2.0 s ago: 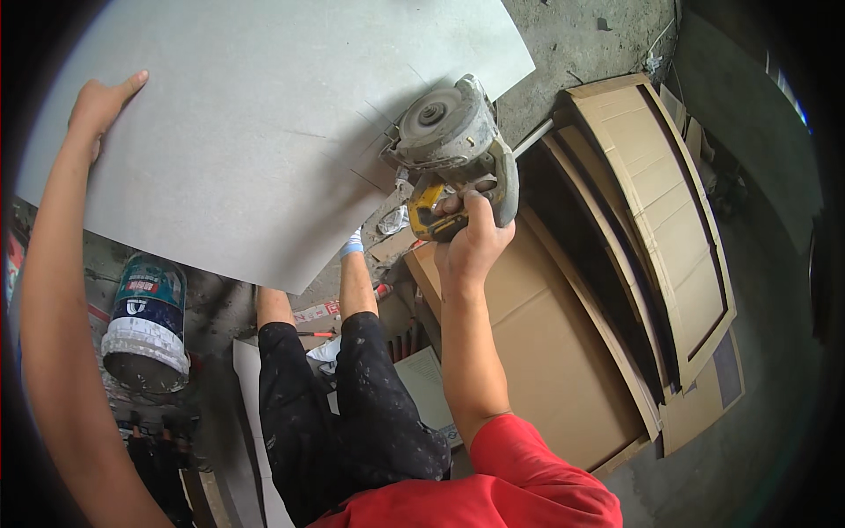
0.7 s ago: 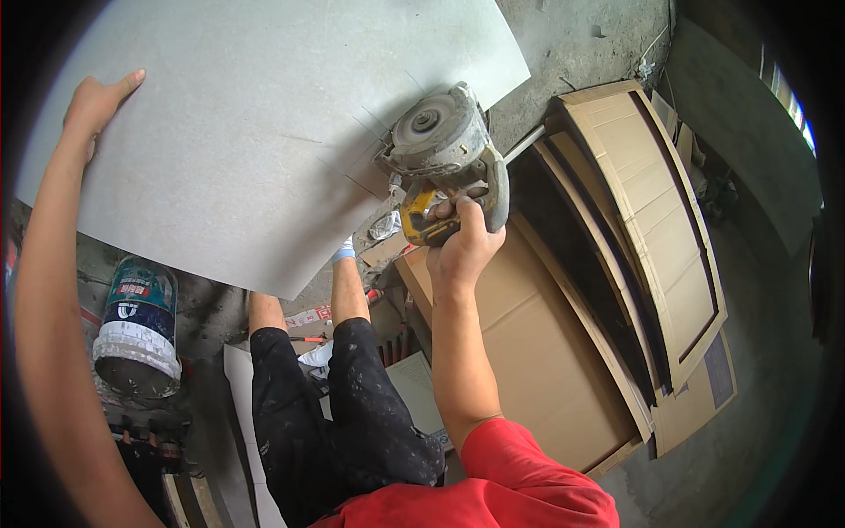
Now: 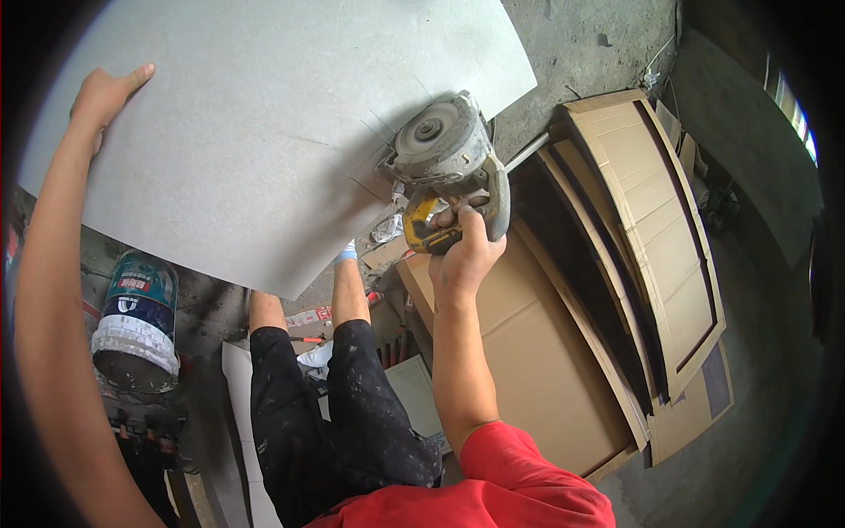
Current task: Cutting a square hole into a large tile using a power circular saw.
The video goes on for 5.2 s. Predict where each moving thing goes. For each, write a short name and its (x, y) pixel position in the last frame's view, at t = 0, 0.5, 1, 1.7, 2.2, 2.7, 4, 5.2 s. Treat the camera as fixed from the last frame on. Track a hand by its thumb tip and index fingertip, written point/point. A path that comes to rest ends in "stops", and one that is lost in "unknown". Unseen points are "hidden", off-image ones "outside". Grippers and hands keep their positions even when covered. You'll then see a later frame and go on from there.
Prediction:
yellow and grey circular saw: (446, 165) (446, 165) (448, 169) (447, 166) (446, 166) (446, 165) (405, 211) (407, 206)
right hand: (466, 209)/(466, 202) (465, 209)/(464, 202) (464, 213)/(468, 206) (459, 210)/(465, 206) (462, 209)/(462, 204) (458, 210)/(464, 204) (419, 259)/(421, 248) (422, 252)/(426, 245)

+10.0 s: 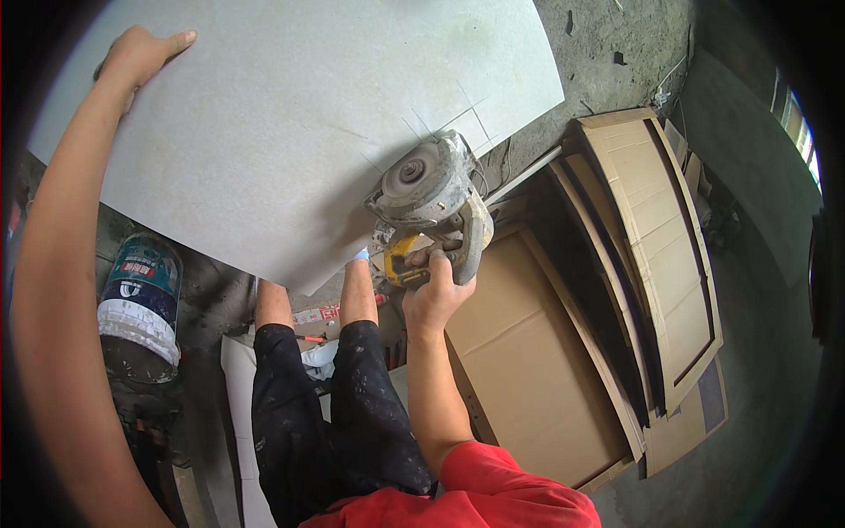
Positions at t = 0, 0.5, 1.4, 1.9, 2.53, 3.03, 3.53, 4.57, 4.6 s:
yellow and grey circular saw: (428, 205) (438, 236) (589, 353) (711, 389) (714, 73) (668, 51) (438, 142) (410, 171) (410, 170)
left hand: (192, 38)/(153, 56) (193, 37)/(153, 55) (311, 404)/(303, 402) (373, 347)/(368, 335) (527, 369)/(527, 361) (618, 169)/(599, 165) (528, 47)/(514, 38) (531, 44)/(525, 28) (531, 44)/(525, 28)
right hand: (435, 252)/(442, 247) (455, 292)/(459, 280) (611, 353)/(608, 355) (753, 386)/(743, 394) unknown

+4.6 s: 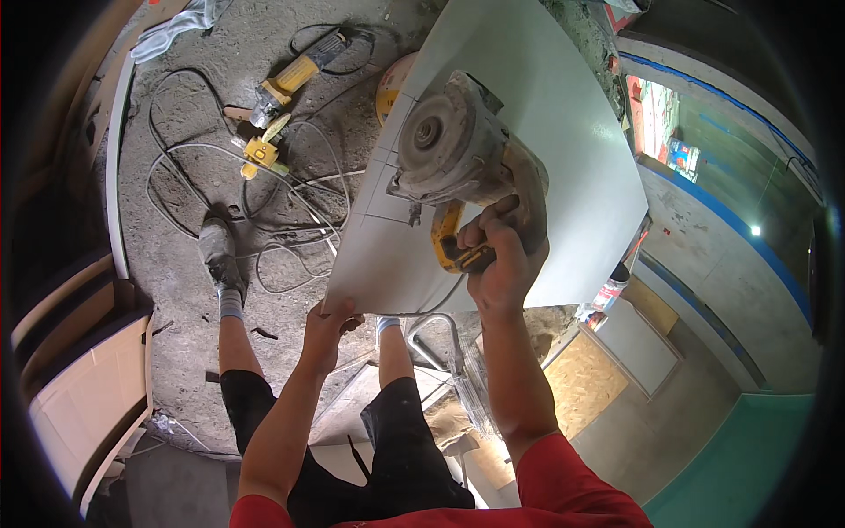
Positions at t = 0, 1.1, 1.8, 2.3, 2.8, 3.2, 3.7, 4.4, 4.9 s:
right hand: (494, 223)/(495, 205) (495, 218)/(502, 201) (500, 211)/(503, 198) (502, 210)/(506, 193) (502, 210)/(507, 191) (502, 207)/(508, 190) (501, 207)/(504, 192) stops

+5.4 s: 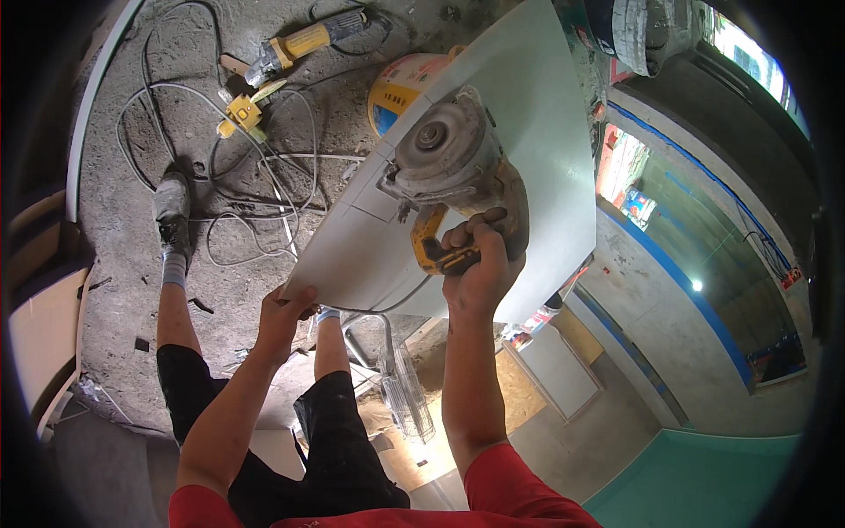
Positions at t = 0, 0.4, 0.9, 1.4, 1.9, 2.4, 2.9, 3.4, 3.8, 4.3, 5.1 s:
yellow and grey circular saw: (452, 172) (454, 186) (431, 228) (423, 227) (422, 225) (420, 223) (419, 224) (419, 224) (417, 225) stops
right hand: (480, 227)/(487, 213) (482, 247)/(490, 232) (457, 292)/(466, 273) (449, 288)/(458, 270) (448, 283)/(457, 267) (449, 281)/(459, 268) (449, 280)/(459, 265) (449, 281)/(458, 266) (449, 280)/(456, 265) (445, 279)/(454, 265) (441, 281)/(450, 268)

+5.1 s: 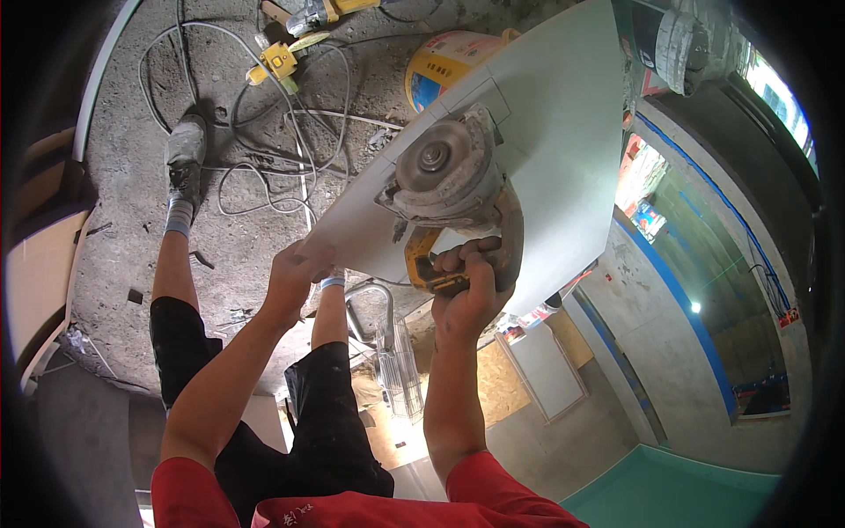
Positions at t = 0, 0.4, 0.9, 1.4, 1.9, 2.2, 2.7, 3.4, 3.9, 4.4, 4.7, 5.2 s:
yellow and grey circular saw: (450, 195) (449, 195) (447, 199) (446, 198) (446, 198) (447, 197) (446, 198) (455, 250) (454, 231) stops
left hand: (330, 252)/(331, 252) (330, 252)/(332, 252) (329, 253)/(331, 253) (330, 253)/(332, 251) (330, 252)/(332, 252) (330, 252)/(332, 253) (329, 253)/(331, 253) (320, 241)/(318, 238) (314, 230)/(310, 234) (313, 227)/(306, 237) stops
right hand: (472, 256)/(483, 244) (471, 256)/(476, 247) (469, 260)/(479, 246) (465, 259)/(474, 248) (466, 260)/(474, 248) (465, 258)/(471, 247) (465, 258)/(474, 245) (469, 315)/(480, 302) (459, 290)/(464, 280) (455, 287)/(462, 273) (457, 282)/(463, 273) (457, 281)/(462, 272)

